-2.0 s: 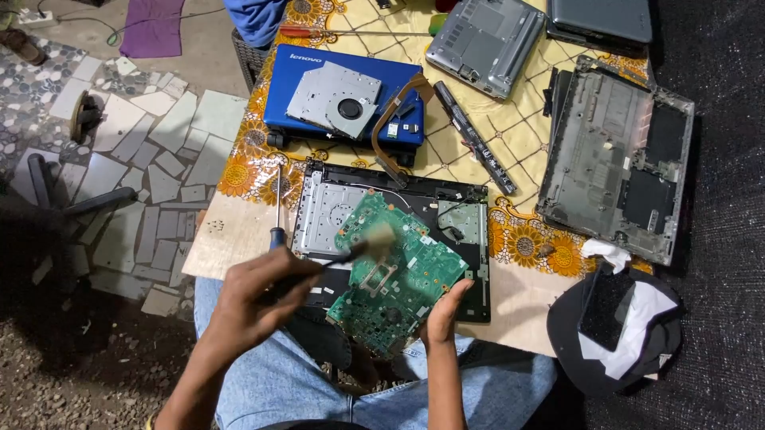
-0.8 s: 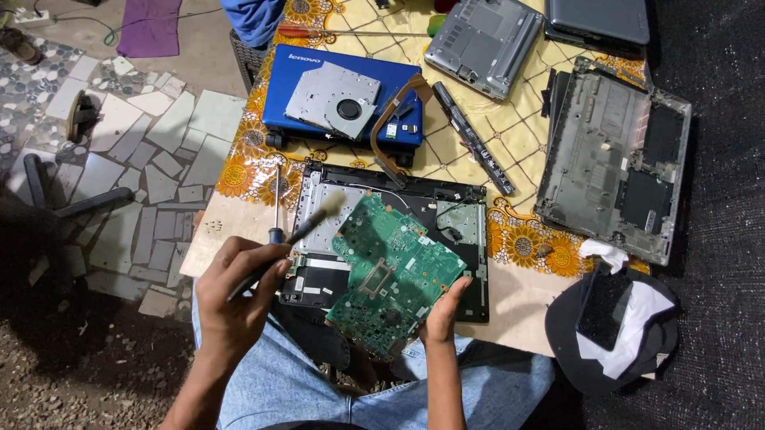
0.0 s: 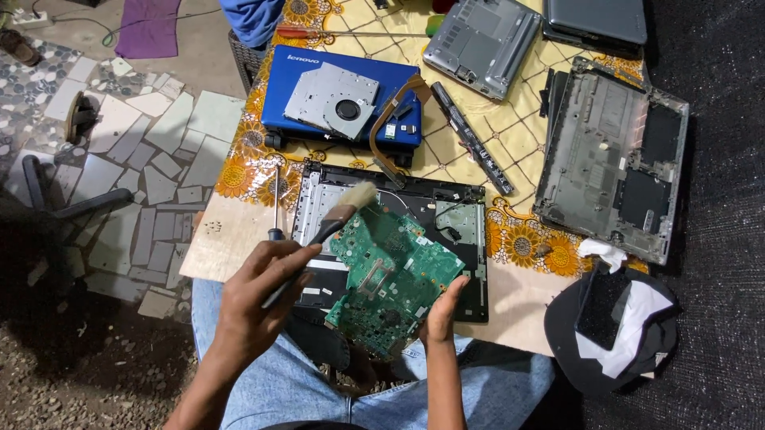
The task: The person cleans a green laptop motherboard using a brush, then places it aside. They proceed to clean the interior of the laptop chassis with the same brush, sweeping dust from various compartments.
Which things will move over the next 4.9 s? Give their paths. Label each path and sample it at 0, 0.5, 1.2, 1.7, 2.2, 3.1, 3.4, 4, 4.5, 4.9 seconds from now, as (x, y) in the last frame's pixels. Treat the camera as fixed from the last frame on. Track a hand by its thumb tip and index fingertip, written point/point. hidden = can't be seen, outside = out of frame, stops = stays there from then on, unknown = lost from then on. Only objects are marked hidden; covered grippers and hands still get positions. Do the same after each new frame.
black-handled paintbrush: (318, 238) (319, 261) (315, 309) (317, 268) (311, 274) (317, 274) (314, 268) (312, 297) (307, 278) (301, 271)
left hand: (308, 279)/(315, 248) (299, 302)/(318, 282) (302, 308)/(305, 317) (302, 306)/(310, 275) (300, 303)/(313, 288) (306, 298)/(318, 280) (304, 293)/(315, 277) (299, 303)/(307, 303) (294, 299)/(303, 290) (291, 302)/(301, 291)

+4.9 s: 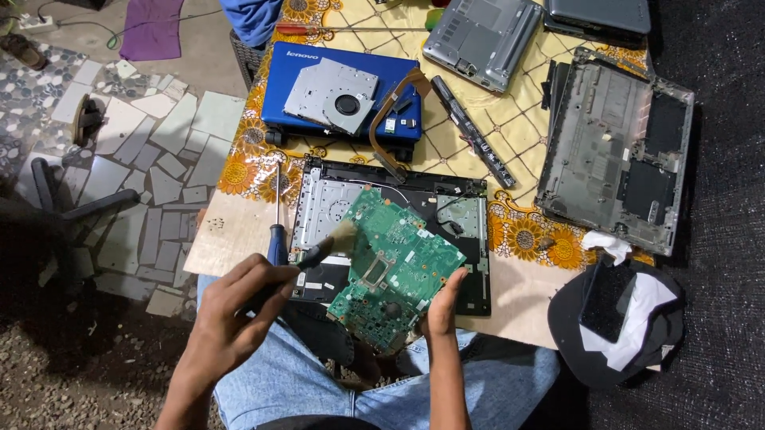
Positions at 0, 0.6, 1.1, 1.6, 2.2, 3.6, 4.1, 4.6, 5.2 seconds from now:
green laptop motherboard: (394, 268) (396, 266) (399, 267) (398, 268) (398, 264) (405, 257) (406, 256) (421, 241) (443, 233)
black-handled paintbrush: (299, 265) (305, 269) (299, 262) (313, 278) (361, 347) (302, 303) (303, 292) (313, 282) (336, 263)
left hand: (290, 296)/(300, 285) (294, 297)/(302, 288) (289, 289)/(297, 274) (318, 318)/(321, 302) (347, 397)/(375, 380) (301, 303)/(307, 308) (298, 295)/(304, 299) (306, 300)/(314, 294) (335, 297)/(343, 285)
right hand: (462, 276)/(469, 260) (463, 281)/(470, 258) (469, 278)/(472, 265) (470, 275)/(476, 264) (466, 276)/(469, 269) (458, 286)/(472, 267) (456, 296)/(468, 272) (451, 277)/(464, 262) (421, 290)/(464, 258)

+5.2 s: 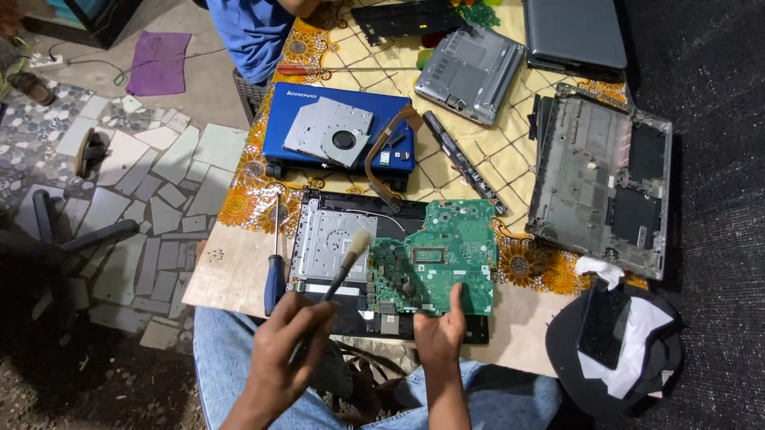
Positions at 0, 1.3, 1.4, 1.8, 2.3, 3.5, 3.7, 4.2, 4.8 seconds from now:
black-handled paintbrush: (331, 293) (337, 291) (335, 317) (348, 321) (346, 340) (336, 315) (336, 321) (331, 301) (364, 352)
left hand: (330, 327)/(339, 314) (334, 321)/(339, 308) (338, 330)/(342, 332) (352, 342)/(347, 341) (339, 343)/(326, 366) (325, 342)/(338, 330) (320, 342)/(337, 332) (318, 334)/(332, 319) (353, 370)/(366, 365)
right hand: (418, 316)/(459, 283) (463, 292)/(435, 277) (463, 293)/(455, 279) (458, 293)/(449, 274) (465, 294)/(447, 279) (466, 297)/(461, 279) (464, 295)/(454, 274) (464, 297)/(465, 280) (467, 293)/(447, 280)

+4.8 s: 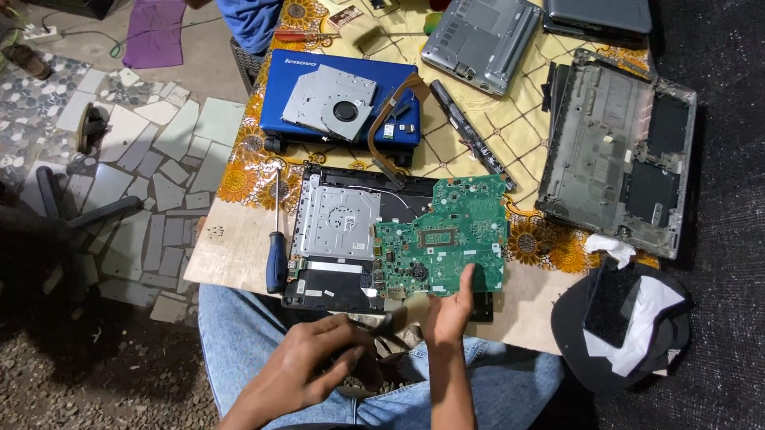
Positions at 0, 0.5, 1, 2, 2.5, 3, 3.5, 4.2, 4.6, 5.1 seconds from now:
black-handled paintbrush: (368, 331) (371, 325) (361, 315) (343, 295) (369, 319) (340, 300) (364, 309) (367, 305) (341, 295) (332, 296)
left hand: (357, 349)/(370, 343) (362, 351)/(366, 350) (345, 325)/(349, 328) (327, 313)/(331, 314) (367, 341)/(372, 328) (333, 325)/(340, 315) (354, 325)/(366, 319) (350, 328)/(365, 317) (328, 314)/(341, 312) (323, 312)/(333, 306)
right hand: (474, 272)/(453, 259) (472, 271)/(461, 261) (472, 268)/(450, 254) (472, 271)/(444, 249) (474, 276)/(471, 254) (474, 278)/(468, 258) (473, 272)/(441, 256) (473, 275)/(462, 261) (475, 276)/(466, 261) (474, 276)/(471, 262)

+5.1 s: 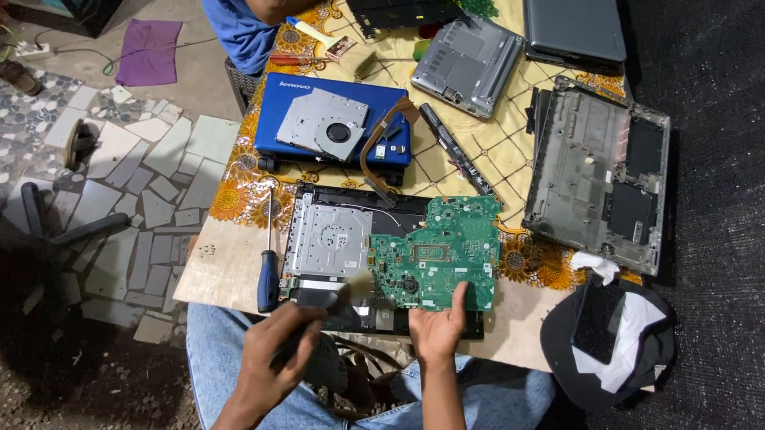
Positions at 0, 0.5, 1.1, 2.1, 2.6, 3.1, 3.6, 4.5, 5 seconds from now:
black-handled paintbrush: (323, 315) (333, 323) (344, 333) hidden hidden (390, 395) (347, 304) (318, 289) (345, 352)
left hand: (315, 331)/(324, 325) (329, 351)/(341, 337) (343, 357)/(351, 350) outside unknown
right hand: (464, 292)/(461, 279) (465, 288)/(441, 273) (465, 292)/(456, 277) (466, 289)/(447, 274) (465, 293)/(448, 277) (466, 290)/(451, 268) (467, 288)/(421, 268) (461, 292)/(456, 275) (464, 289)/(447, 271)

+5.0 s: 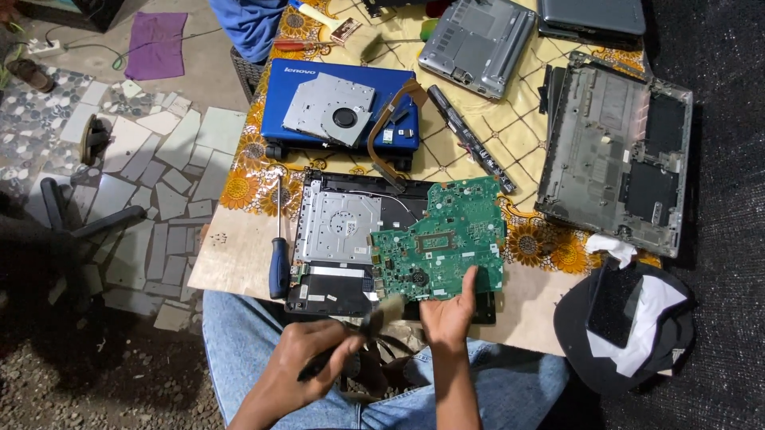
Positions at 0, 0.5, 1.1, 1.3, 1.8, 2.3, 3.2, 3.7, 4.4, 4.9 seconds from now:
black-handled paintbrush: (355, 334) (357, 336) (346, 295) (355, 343) (347, 316) (344, 327) (340, 312) (333, 282) (356, 347) (350, 290)
left hand: (358, 342)/(351, 353) (358, 346)/(360, 352) (348, 332)/(349, 306) (351, 344)/(346, 366) (341, 332)/(342, 327) (336, 330)/(332, 344) (334, 327)/(341, 331) (332, 323)/(338, 289) (359, 344)/(340, 372) (350, 328)/(357, 299)
right hand: (474, 272)/(456, 255) (473, 273)/(462, 258) (476, 276)/(456, 253) (474, 273)/(459, 255) (475, 273)/(445, 251) (475, 272)/(450, 254) (473, 273)/(451, 252) (475, 274)/(434, 255) (474, 274)/(459, 253) (474, 280)/(466, 267)

